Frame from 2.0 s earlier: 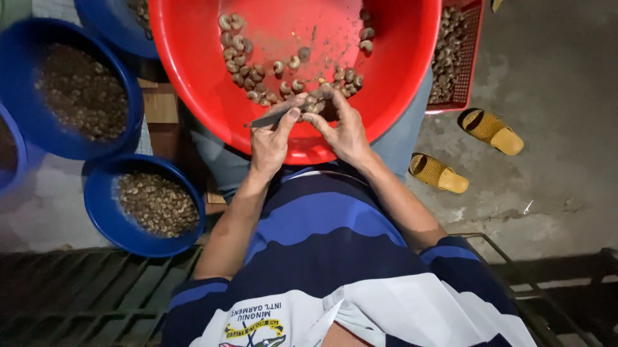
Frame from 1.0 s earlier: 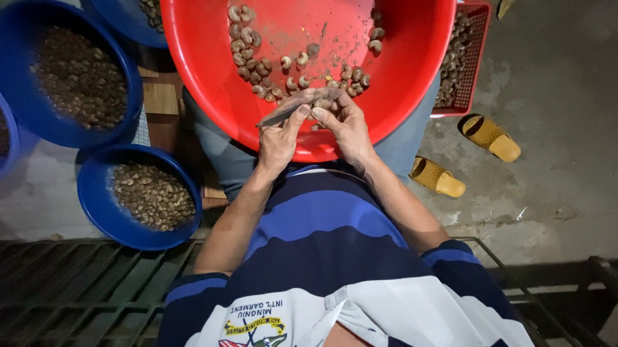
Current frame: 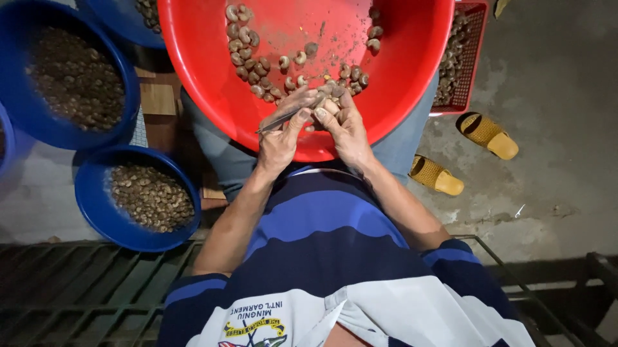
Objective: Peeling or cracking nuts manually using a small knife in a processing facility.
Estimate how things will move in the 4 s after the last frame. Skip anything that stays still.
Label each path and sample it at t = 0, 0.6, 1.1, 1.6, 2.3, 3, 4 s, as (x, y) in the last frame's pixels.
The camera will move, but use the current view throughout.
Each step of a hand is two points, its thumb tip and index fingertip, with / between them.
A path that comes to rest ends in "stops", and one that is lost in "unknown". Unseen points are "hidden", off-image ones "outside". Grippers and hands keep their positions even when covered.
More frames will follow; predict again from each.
small grey knife: (281, 120) (276, 118) (281, 121) (284, 122) (265, 110) (203, 128) (231, 125)
handful of cashew nuts: (329, 103) (324, 103) (329, 110) (326, 113) (484, 96) hidden hidden
left hand: (309, 109)/(312, 98) (304, 108)/(309, 98) (312, 117)/(316, 109) (314, 117)/(317, 110) (291, 103)/(294, 94) (221, 115)/(223, 101) (253, 113)/(258, 101)
right hand: (322, 110)/(323, 88) (317, 116)/(320, 93) (326, 121)/(328, 103) (319, 124)/(318, 111) (484, 93)/(491, 77) (287, 89)/(276, 66) (330, 110)/(330, 104)

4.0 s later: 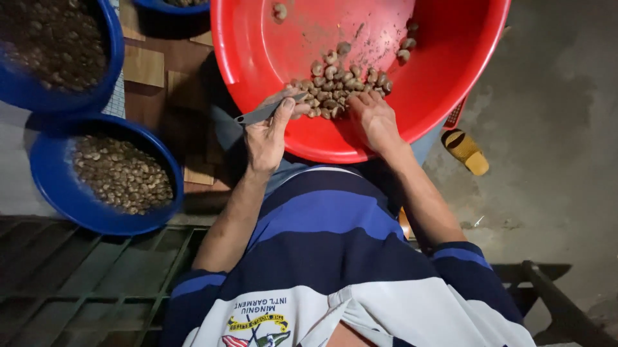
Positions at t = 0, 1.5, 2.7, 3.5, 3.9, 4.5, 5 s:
small grey knife: (264, 112) (300, 114) (295, 118) (292, 117) (295, 117) (280, 107) (281, 106)
handful of cashew nuts: (359, 96) (340, 96) (341, 100) (342, 103) (342, 101) (480, 109) (493, 122)
left hand: (291, 103)/(295, 92) (331, 108)/(336, 96) (328, 109)/(333, 99) (329, 110)/(333, 101) (328, 112)/(332, 103) (301, 102)/(307, 92) (305, 103)/(308, 92)
right hand: (350, 112)/(350, 107) (339, 103)/(340, 81) (343, 103)/(339, 84) (333, 113)/(337, 95) (332, 110)/(336, 93) (468, 109)/(487, 99) (485, 109)/(496, 102)

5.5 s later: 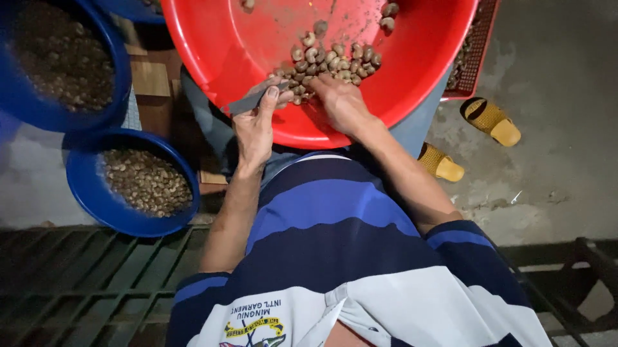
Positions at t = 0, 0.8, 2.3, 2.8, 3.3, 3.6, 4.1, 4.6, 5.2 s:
small grey knife: (251, 100) (255, 102) (269, 106) (268, 106) (263, 105) (267, 114) (274, 114) (273, 107) (270, 106)
handful of cashew nuts: hidden (296, 87) (313, 88) (311, 91) (312, 92) (315, 92) (319, 96) (328, 92) (321, 100)
left hand: (274, 91)/(276, 79) (281, 94)/(279, 84) (296, 96)/(299, 82) (297, 96)/(298, 84) (295, 95)/(299, 88) (301, 104)/(304, 96) (306, 108)/(309, 100) (303, 105)/(308, 100) (300, 102)/(307, 96)
right hand: (317, 101)/(311, 90) (293, 109)/(294, 103) (307, 94)/(306, 79) (306, 93)/(301, 76) (311, 92)/(307, 76) (308, 104)/(314, 82) (317, 111)/(318, 87) (329, 105)/(329, 88) (323, 114)/(326, 99)

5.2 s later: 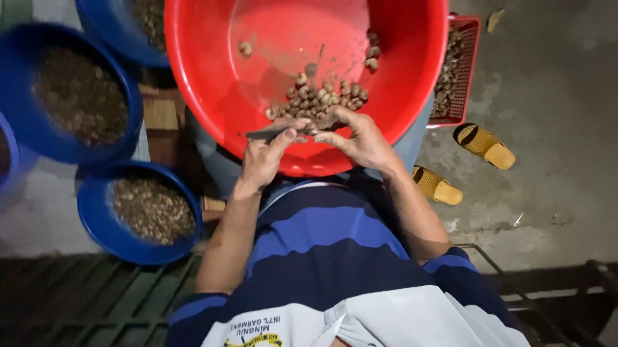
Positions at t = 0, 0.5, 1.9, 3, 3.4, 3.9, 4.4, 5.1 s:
handful of cashew nuts: (316, 128) (312, 130) (320, 122) (457, 84) hidden hidden hidden hidden
left hand: (296, 130)/(303, 125) (288, 128)/(296, 121) (303, 129)/(307, 119) (284, 125)/(287, 116) (283, 121)/(284, 114) (291, 123)/(285, 111) (289, 123)/(286, 110) (295, 121)/(291, 111)
right hand: (317, 141)/(320, 127) (315, 142)/(317, 129) (315, 131)/(314, 107) (446, 80)/(459, 62) (314, 90)/(305, 73) (311, 91)/(309, 88) (310, 90)/(312, 87) (315, 109)/(312, 112)

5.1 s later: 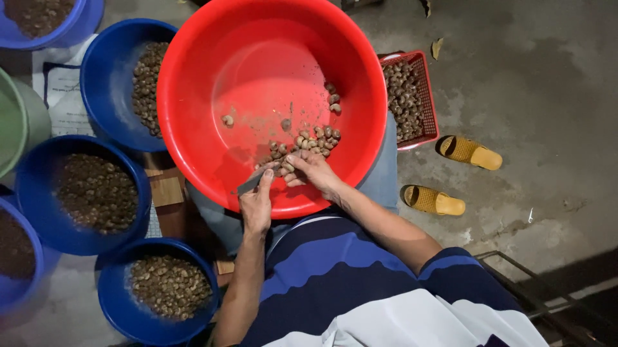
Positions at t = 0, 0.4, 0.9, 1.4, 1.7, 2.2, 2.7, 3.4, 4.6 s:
right hand: (289, 158)/(289, 160) (288, 164)/(284, 160) (285, 166)/(285, 157) (287, 168)/(286, 159) stops

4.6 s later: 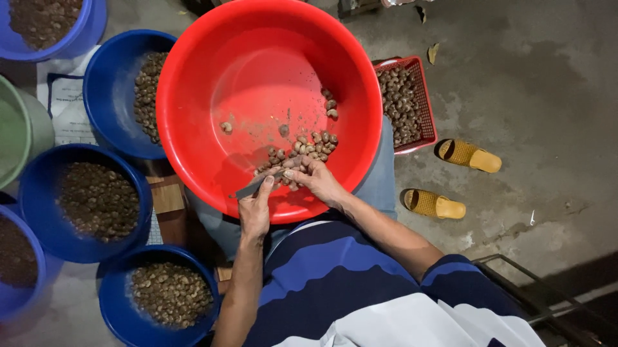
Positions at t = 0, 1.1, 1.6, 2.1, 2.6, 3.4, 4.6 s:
small grey knife: (253, 188) (243, 185) (245, 186) (249, 185) (249, 185) (246, 183) (240, 186)
handful of cashew nuts: (290, 175) (281, 168) (283, 170) (282, 177) (283, 177) (394, 112) hidden
left hand: (270, 179)/(270, 171) (262, 174)/(262, 166) (263, 175)/(266, 167) (269, 175)/(271, 170) (267, 175)/(269, 168) (262, 175)/(264, 167) (256, 177)/(258, 168)
right hand: (287, 174)/(286, 166) (278, 176)/(280, 167) (279, 174)/(280, 169) (278, 168)/(277, 170) (284, 171)/(281, 171) (398, 111)/(394, 107) (305, 138)/(303, 133)

